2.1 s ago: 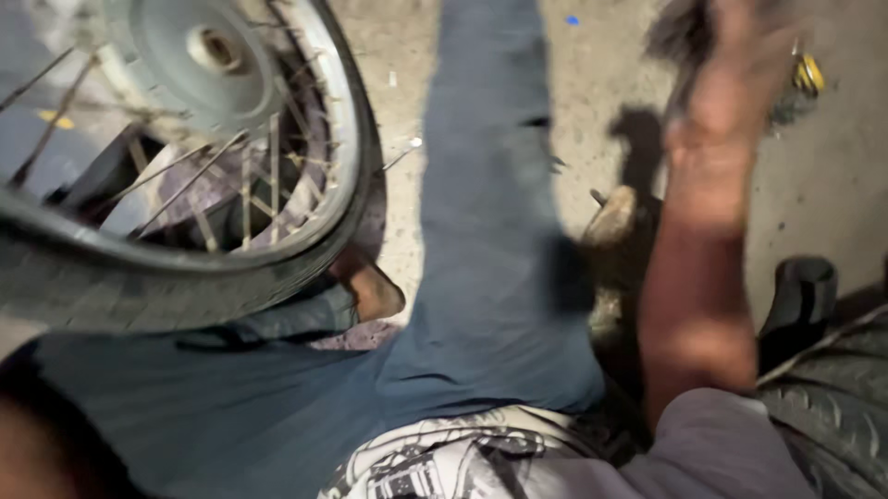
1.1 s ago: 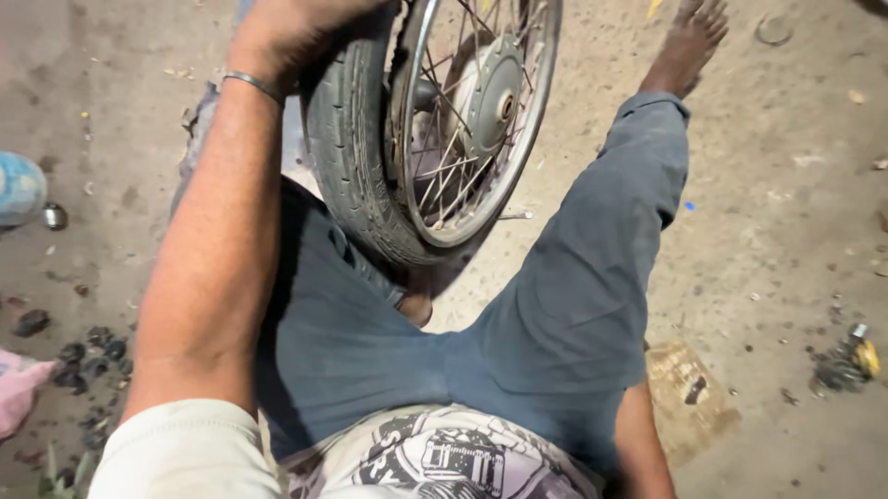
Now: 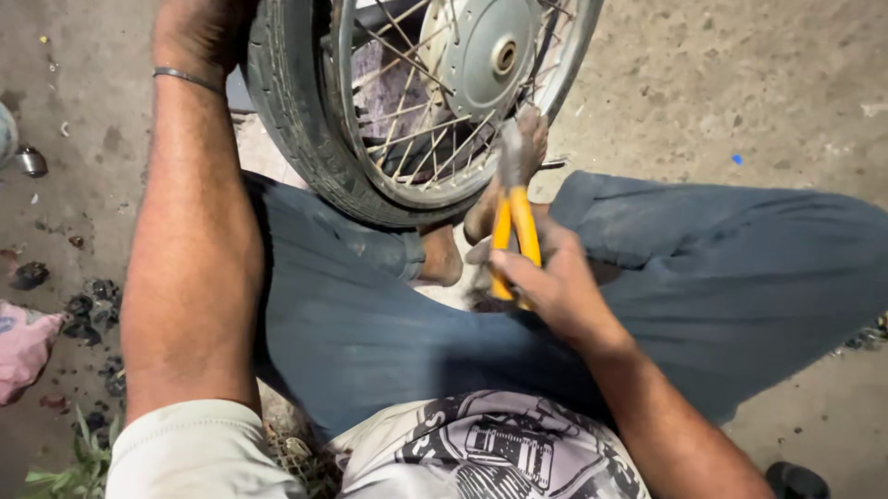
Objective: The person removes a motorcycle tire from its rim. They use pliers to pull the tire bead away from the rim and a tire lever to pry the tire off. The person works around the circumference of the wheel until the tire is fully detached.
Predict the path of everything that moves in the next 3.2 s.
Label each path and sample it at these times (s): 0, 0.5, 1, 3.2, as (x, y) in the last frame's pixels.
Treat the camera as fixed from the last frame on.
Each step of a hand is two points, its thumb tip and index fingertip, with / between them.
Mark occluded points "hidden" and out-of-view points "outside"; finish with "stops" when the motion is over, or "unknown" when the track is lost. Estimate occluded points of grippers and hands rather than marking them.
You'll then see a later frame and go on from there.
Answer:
yellow-handled pliers: (513, 215) (414, 197) (409, 193) (400, 182)
right hand: (495, 260)/(497, 255) (432, 246)/(396, 220) (432, 229)/(400, 224) (390, 241)/(380, 232)

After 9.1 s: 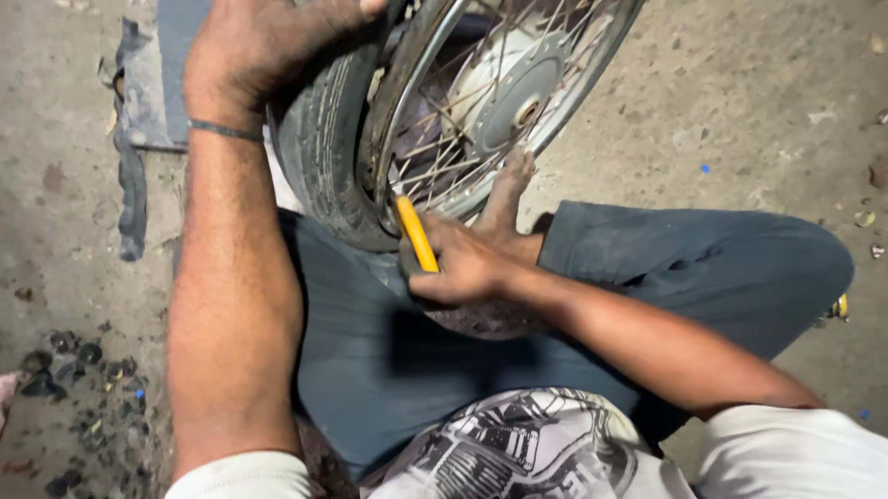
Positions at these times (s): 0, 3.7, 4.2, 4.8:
right hand: (408, 264)/(416, 257) (413, 268)/(413, 251) (413, 271)/(417, 252) (423, 248)/(421, 252)

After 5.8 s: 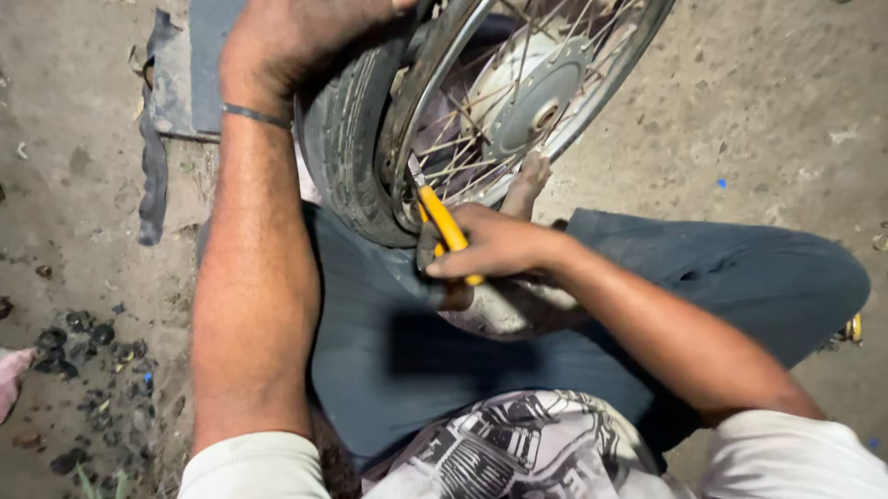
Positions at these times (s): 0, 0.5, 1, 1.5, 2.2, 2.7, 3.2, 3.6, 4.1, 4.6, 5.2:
yellow-handled pliers: (436, 215) (442, 215) (436, 212) (436, 212) (450, 227) (452, 207) (450, 210) (451, 198) (460, 206) (448, 213) (441, 219)
left hand: (405, 2)/outside outside outside outside outside outside outside stops
right hand: (442, 253)/(444, 254) (444, 250)/(446, 249) (433, 264)/(422, 243) (433, 258)/(430, 244) (474, 280)/(446, 224) (484, 235)/(442, 237) (461, 254)/(439, 249) (467, 264)/(429, 238) (482, 237)/(444, 239) (460, 264)/(433, 248) (441, 259)/(438, 237)

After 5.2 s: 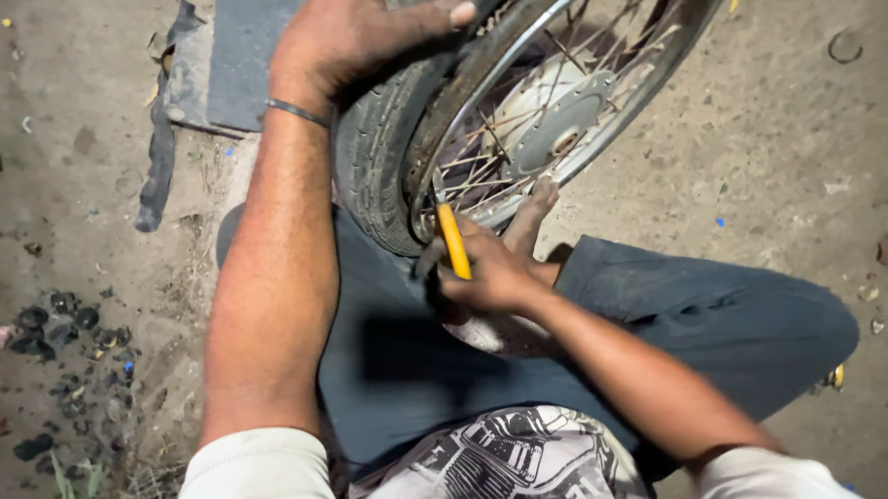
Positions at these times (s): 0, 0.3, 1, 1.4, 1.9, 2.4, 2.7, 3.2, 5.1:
spoked motorcycle wheel with tire: (513, 111) (541, 43) (532, 37) (538, 38) (540, 38) (540, 39) (541, 38) (535, 33) hidden
yellow-handled pliers: (450, 231) (476, 198) (450, 203) (467, 186) (462, 184) (471, 187) (459, 208) (468, 201) (454, 226)
left hand: (458, 19)/(445, 8) (484, 4)/outside outside outside outside outside outside outside unknown
right hand: (447, 271)/(445, 249) (496, 206)/(470, 215) (453, 237)/(444, 228) (489, 181)/(465, 215) (483, 176)/(455, 210) (484, 183)/(466, 213) (459, 230)/(452, 220) (467, 213)/(464, 212) (445, 251)/(444, 249)

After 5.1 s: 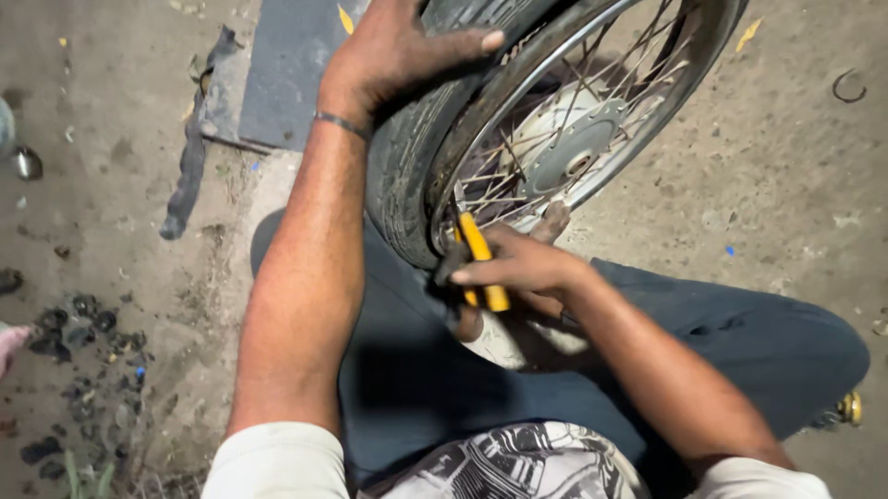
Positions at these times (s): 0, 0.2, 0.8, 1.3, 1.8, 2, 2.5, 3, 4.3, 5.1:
spoked motorcycle wheel with tire: hidden (546, 118) (547, 113) (603, 88) (607, 91) (613, 88) (601, 168) (564, 172) stops
yellow-handled pliers: (472, 245) (483, 240) (583, 227) (588, 260) (588, 260) (588, 260) (588, 260) (588, 260) (588, 260) hidden
right hand: (462, 269)/(459, 268) (465, 259)/(470, 263) (570, 243)/(582, 222) (511, 169)/(517, 155) (555, 169)/(560, 164) (566, 165)/(568, 147) (605, 201)/(603, 192) (572, 206)/(579, 203) (579, 201)/(585, 192) (573, 208)/(574, 197)

